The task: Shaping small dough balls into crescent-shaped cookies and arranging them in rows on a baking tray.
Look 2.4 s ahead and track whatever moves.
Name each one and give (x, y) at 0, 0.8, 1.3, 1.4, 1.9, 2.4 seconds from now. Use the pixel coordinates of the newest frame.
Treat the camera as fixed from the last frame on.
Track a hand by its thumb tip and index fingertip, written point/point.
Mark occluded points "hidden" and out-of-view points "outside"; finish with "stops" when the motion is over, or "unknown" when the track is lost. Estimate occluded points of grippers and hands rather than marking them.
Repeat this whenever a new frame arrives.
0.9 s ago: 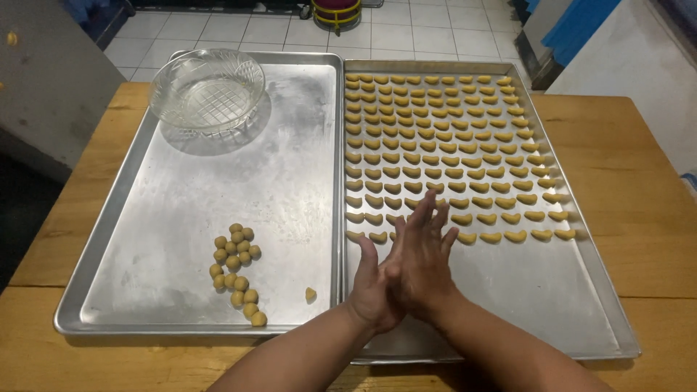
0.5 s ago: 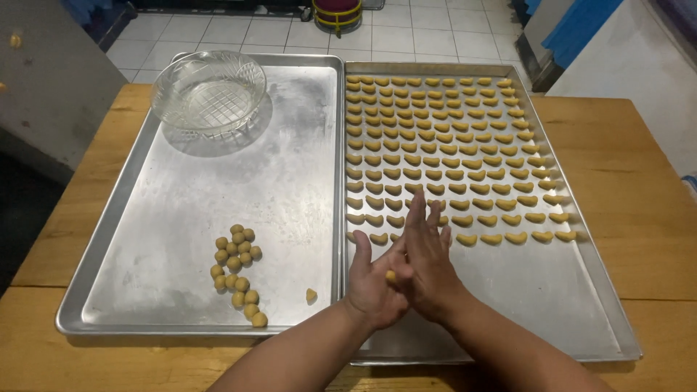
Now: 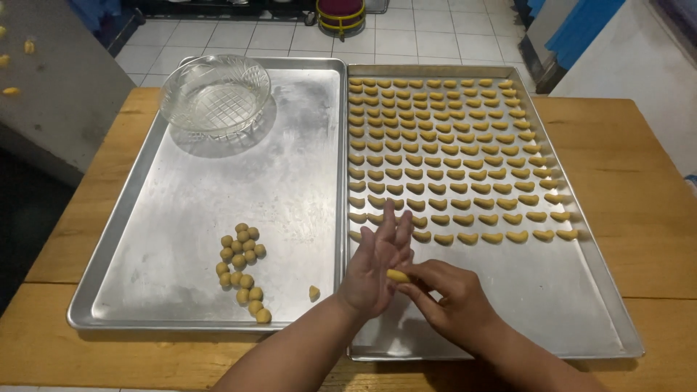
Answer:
yellow dough crescent: (397, 277) (373, 259) (357, 255) (356, 255) hidden hidden
small yellow dough ball: (260, 250) (260, 250) (260, 250) (260, 250) (260, 250) (272, 241)
left hand: (365, 228)/(395, 201) (301, 221)/(314, 203) (274, 217)/(287, 197) (268, 216)/(282, 197) (146, 227)/(162, 203) (194, 206)/(210, 191)
right hand: (401, 288)/(396, 270) (375, 259)/(375, 255) (361, 257)/(362, 247) (364, 257)/(364, 244) (309, 254)/(301, 246) (274, 245)/(272, 234)

